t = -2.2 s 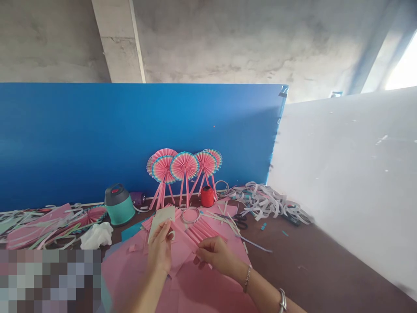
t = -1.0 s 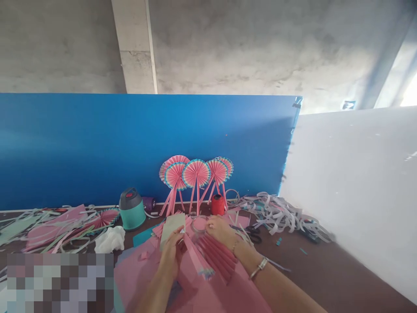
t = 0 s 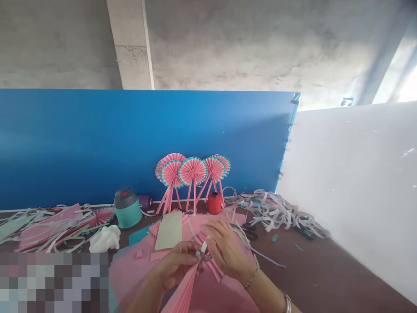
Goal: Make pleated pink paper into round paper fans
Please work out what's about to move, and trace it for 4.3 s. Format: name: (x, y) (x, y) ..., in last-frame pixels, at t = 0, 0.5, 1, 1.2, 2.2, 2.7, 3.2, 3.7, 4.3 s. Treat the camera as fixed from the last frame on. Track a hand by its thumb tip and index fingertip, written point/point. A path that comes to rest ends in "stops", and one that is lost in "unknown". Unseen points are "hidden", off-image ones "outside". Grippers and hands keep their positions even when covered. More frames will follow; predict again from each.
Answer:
folded pink pleated fan section: (184, 290) (180, 278) (184, 277) (185, 277) (184, 277) (183, 276) (184, 277) (183, 279) (186, 275)
roll of white double-sided tape: (205, 248) (205, 223) (199, 227) (198, 228) (202, 233) (202, 234) (203, 235) (203, 237) (208, 239)
left hand: (200, 260)/(205, 254) (190, 237)/(194, 219) (195, 232)/(191, 226) (194, 234)/(190, 226) (190, 231)/(192, 229) (195, 233)/(195, 233) (197, 234)/(195, 238) (196, 234)/(194, 241) (190, 231)/(192, 231)
right hand: (209, 238)/(202, 234) (216, 226)/(212, 231) (209, 239)/(204, 244) (208, 242)/(203, 246) (211, 241)/(212, 255) (211, 240)/(217, 254) (212, 238)/(215, 252) (211, 238)/(216, 254) (217, 226)/(225, 242)

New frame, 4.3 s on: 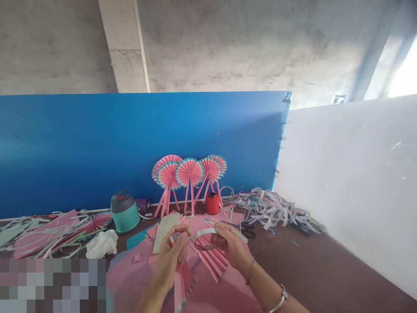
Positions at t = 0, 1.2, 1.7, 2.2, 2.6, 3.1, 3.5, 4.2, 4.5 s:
folded pink pleated fan section: (184, 276) (191, 252) (188, 257) (186, 254) (185, 248) (184, 245) (185, 244) stops
roll of white double-sided tape: (206, 239) (203, 234) (198, 236) (201, 239) (206, 240) (201, 270) stops
left hand: (187, 232)/(189, 233) (181, 229)/(179, 218) (187, 234)/(176, 216) (185, 234)/(172, 218) (175, 231)/(175, 218) (177, 230)/(182, 236) (184, 233)/(190, 239) (183, 233)/(190, 242) (186, 234)/(192, 242)
right hand: (215, 227)/(223, 242) (204, 239)/(207, 253) (200, 247)/(197, 253) (200, 244)/(199, 240) (202, 235)/(206, 245) (192, 244)/(196, 254) stops

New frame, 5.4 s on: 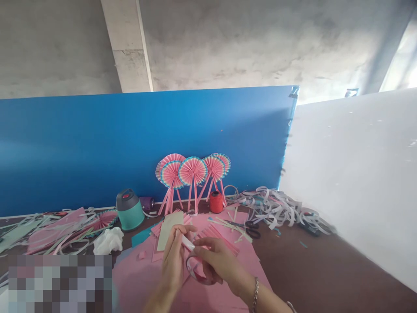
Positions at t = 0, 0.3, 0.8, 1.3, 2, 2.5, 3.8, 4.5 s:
folded pink pleated fan section: (187, 243) (181, 242) (180, 241) (177, 240) (176, 239) (176, 239) (187, 249) (185, 247)
roll of white double-sided tape: (202, 269) (203, 264) (203, 264) (206, 258) (205, 259) (205, 259) (209, 281) (205, 280)
left hand: (180, 229)/(185, 235) (169, 225)/(172, 228) (163, 222)/(166, 226) (156, 220)/(157, 223) (156, 221)/(157, 224) (156, 221)/(156, 224) (170, 221)/(167, 226) (166, 221)/(164, 227)
right hand: (194, 247)/(193, 250) (197, 248)/(200, 253) (200, 248)/(205, 257) (201, 247)/(208, 256) (199, 249)/(207, 259) (199, 249)/(207, 260) (193, 253)/(190, 241) (193, 253)/(201, 260)

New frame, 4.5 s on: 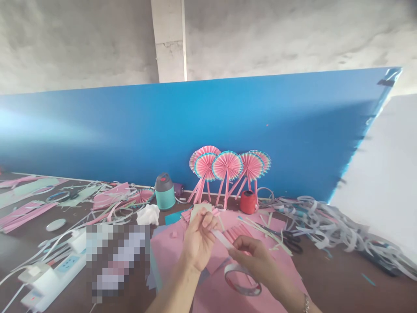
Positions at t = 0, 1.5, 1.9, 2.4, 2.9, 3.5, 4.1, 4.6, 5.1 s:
folded pink pleated fan section: (222, 240) (203, 215) (203, 219) (204, 218) (203, 222) (206, 221) (208, 235) (204, 240) (211, 234)
roll of white double-sided tape: (242, 280) (242, 237) (247, 236) (251, 238) (251, 237) (250, 240) (248, 240) (246, 242) (253, 238)
left hand: (204, 211)/(203, 216) (225, 222)/(226, 229) (226, 223)/(229, 229) (229, 224)/(229, 228) (228, 223)/(228, 225) (229, 226)/(229, 225) (227, 237)/(226, 232) (221, 239)/(220, 235) unknown
right hand: (229, 248)/(236, 258) (235, 235)/(239, 253) (239, 234)/(246, 250) (241, 235)/(251, 249) (242, 234)/(246, 249) (241, 236)/(246, 250) (243, 237)/(248, 248) (240, 238)/(244, 248) (250, 229)/(255, 241)

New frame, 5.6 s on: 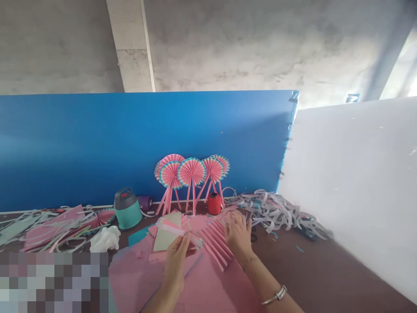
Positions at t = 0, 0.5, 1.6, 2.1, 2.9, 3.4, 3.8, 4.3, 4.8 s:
folded pink pleated fan section: (181, 235) (186, 237) (199, 230) (196, 237) stops
white tape backing strip: (180, 233) (186, 236) (199, 230) (196, 235) stops
left hand: (191, 234)/(196, 240) (187, 230)/(189, 232) (185, 231)/(184, 235) (194, 234)/(196, 239) (200, 239)/(206, 240) (202, 240)/(208, 242) (202, 240)/(208, 245) stops
right hand: (226, 222)/(221, 214) (198, 244)/(204, 253) (216, 222)/(214, 223) (206, 236)/(203, 240) (205, 240)/(202, 245) stops

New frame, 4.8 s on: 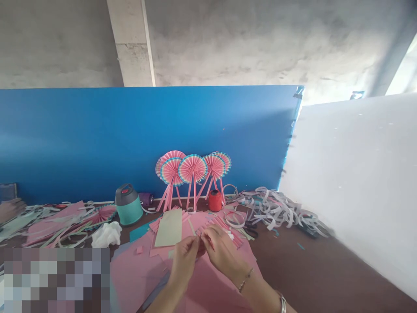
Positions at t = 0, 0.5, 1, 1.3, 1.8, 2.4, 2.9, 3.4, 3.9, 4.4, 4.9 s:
folded pink pleated fan section: (199, 235) (198, 234) (199, 234) (198, 234) (192, 228) (177, 215) (182, 216) (187, 210) (191, 214) (202, 220) (208, 237)
pleated pink paper with teal edges: (222, 230) (222, 230) (222, 230) (222, 230) (222, 230) (222, 230) (213, 235) (208, 241) (207, 234) (202, 268) (201, 275)
white tape backing strip: (199, 233) (198, 233) (199, 233) (200, 232) (208, 224) hidden hidden hidden hidden hidden hidden
left hand: (204, 236)/(208, 244) (203, 235)/(208, 241) (203, 235)/(207, 243) (203, 235)/(207, 241) (186, 227)/(188, 230) (164, 225)/(165, 224) (166, 223)/(168, 223) (170, 224)/(169, 221) (174, 225)/(174, 222) (180, 225)/(181, 226) (191, 227)/(199, 226)
right hand: (206, 235)/(203, 243) (206, 235)/(205, 242) (207, 237)/(205, 244) (207, 238)/(206, 242) (215, 222)/(217, 226) (247, 208)/(248, 207) (217, 241)/(216, 230) (213, 239)/(206, 239) (211, 234)/(204, 229) (202, 264)/(197, 259) (201, 267)/(202, 273)

